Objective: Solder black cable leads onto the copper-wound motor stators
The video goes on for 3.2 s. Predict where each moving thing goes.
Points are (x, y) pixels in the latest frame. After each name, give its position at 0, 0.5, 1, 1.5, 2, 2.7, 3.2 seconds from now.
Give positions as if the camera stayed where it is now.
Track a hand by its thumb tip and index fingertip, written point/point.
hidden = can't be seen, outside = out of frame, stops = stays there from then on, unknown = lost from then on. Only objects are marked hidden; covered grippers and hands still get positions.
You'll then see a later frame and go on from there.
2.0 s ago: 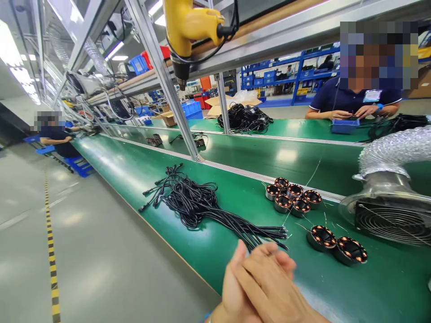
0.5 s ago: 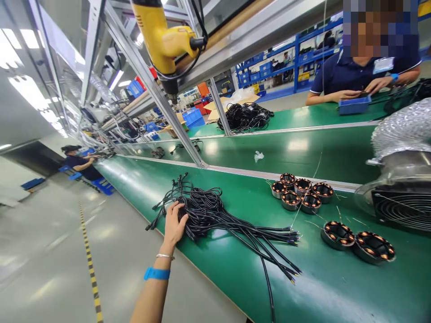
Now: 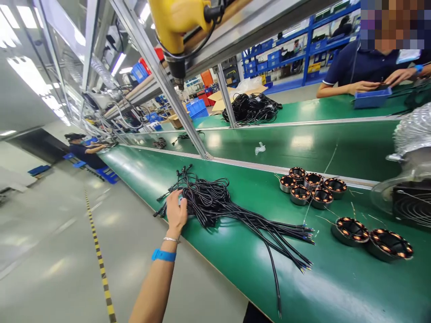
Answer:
soldering iron: hidden hidden (416, 272) (416, 319) (410, 309) (418, 314) (421, 314)
copper-wound motor stator: (390, 245) (390, 245) (389, 240) (376, 292) (377, 290) (382, 291) (384, 293)
left hand: (186, 197)/(183, 191) (202, 181)/(204, 180) (347, 247)/(350, 254) (356, 256)/(342, 257) (362, 263)/(339, 259) (354, 289)/(336, 294) (377, 262)/(353, 270)

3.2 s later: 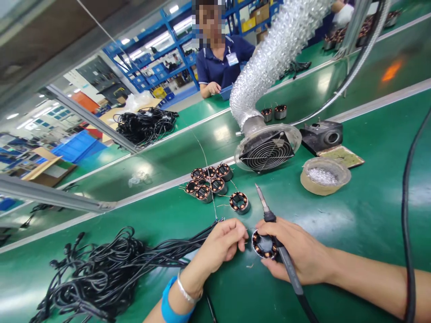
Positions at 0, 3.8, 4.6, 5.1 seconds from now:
soldering iron: (279, 244) (290, 238) (279, 246) (277, 256)
black cable lead: hidden (181, 260) (227, 262) (231, 247)
left hand: (250, 227)/(248, 241) (162, 277)/(160, 286) (238, 237)/(246, 260) (236, 240)/(239, 246)
right hand: (269, 255)/(260, 237) (259, 249)/(259, 222) (247, 249)/(244, 230) (244, 249)/(242, 239)

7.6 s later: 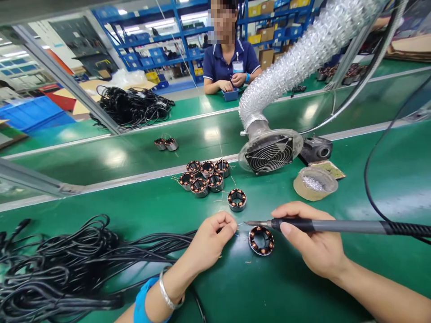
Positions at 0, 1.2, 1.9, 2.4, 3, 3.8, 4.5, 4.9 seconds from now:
soldering iron: (323, 226) (317, 269) (318, 260) (302, 250) (277, 247) (295, 257) (330, 242) (328, 264)
black cable lead: (230, 228) (232, 229) (232, 229) (233, 230) (235, 234) stops
left hand: (237, 224)/(233, 233) (239, 224)/(235, 235) (239, 224)/(234, 235) (241, 225)/(235, 236) (242, 227)/(234, 241) (242, 225)/(234, 239) (239, 229)/(236, 241) (239, 229)/(235, 243)
right hand: (281, 219)/(275, 217) (277, 248)/(264, 243) (280, 245)/(267, 239) (270, 225)/(257, 213) (252, 232)/(242, 233) (267, 236)/(254, 227) (289, 236)/(282, 233) (289, 252)/(276, 245)

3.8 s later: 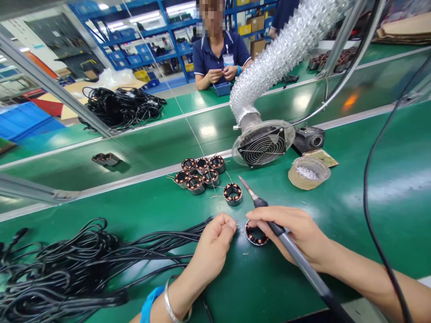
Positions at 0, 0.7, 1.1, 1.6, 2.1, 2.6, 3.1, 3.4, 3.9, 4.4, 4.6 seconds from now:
soldering iron: (288, 244) (321, 227) (318, 248) (323, 255) (316, 244) (270, 246) (273, 248) (279, 247) (279, 241) (331, 249) (331, 242)
black cable lead: (232, 227) (233, 228) (234, 227) (234, 227) (234, 228) (234, 236) (236, 236) (236, 232) stops
left hand: (238, 218)/(232, 232) (236, 221)/(233, 234) (236, 221)/(232, 235) (237, 221)/(233, 236) (239, 222)/(233, 236) (238, 229)/(237, 249) (243, 228)/(237, 243) (243, 225)/(233, 240) (242, 222)/(234, 237) (241, 225)/(236, 240) (240, 225)/(236, 240)
right hand: (262, 226)/(248, 219) (283, 225)/(276, 222) (282, 239)/(270, 234) (289, 245)/(274, 236) (284, 228)/(271, 213) (246, 234)/(233, 239) (252, 235)/(238, 238) (254, 235)/(249, 230) (257, 225)/(250, 226) (296, 240)/(280, 221) (298, 238)/(285, 230)

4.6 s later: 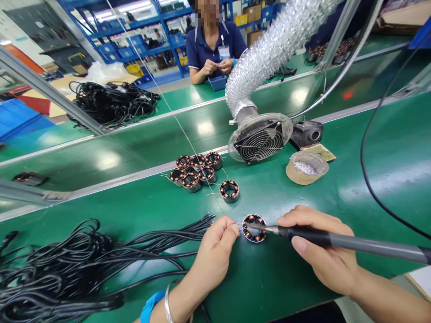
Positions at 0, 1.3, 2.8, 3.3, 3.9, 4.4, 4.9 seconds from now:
soldering iron: (330, 240) (336, 269) (267, 234) (266, 231) (265, 229) hidden hidden
copper-wound motor stator: (254, 229) (254, 229) hidden hidden (249, 236) hidden hidden
black cable lead: (234, 228) (234, 228) (225, 227) (223, 230) (224, 235) (234, 235) (221, 285)
left hand: (237, 223)/(233, 238) (237, 223)/(234, 239) (234, 220)/(229, 231) (243, 225)/(241, 232) (235, 226)/(240, 238) (227, 253)/(240, 234) (208, 207)/(213, 200)
right hand: (295, 235)/(283, 228) (300, 258)/(282, 244) (253, 227)/(241, 223) (248, 228)/(242, 221) (248, 225)/(236, 218) unknown

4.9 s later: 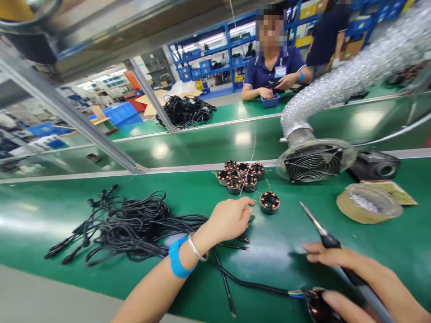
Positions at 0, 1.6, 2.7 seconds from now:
copper-wound motor stator: (269, 203) (292, 243) hidden
left hand: (249, 209)/(253, 204) (292, 228)/(278, 242) (223, 225)/(216, 222)

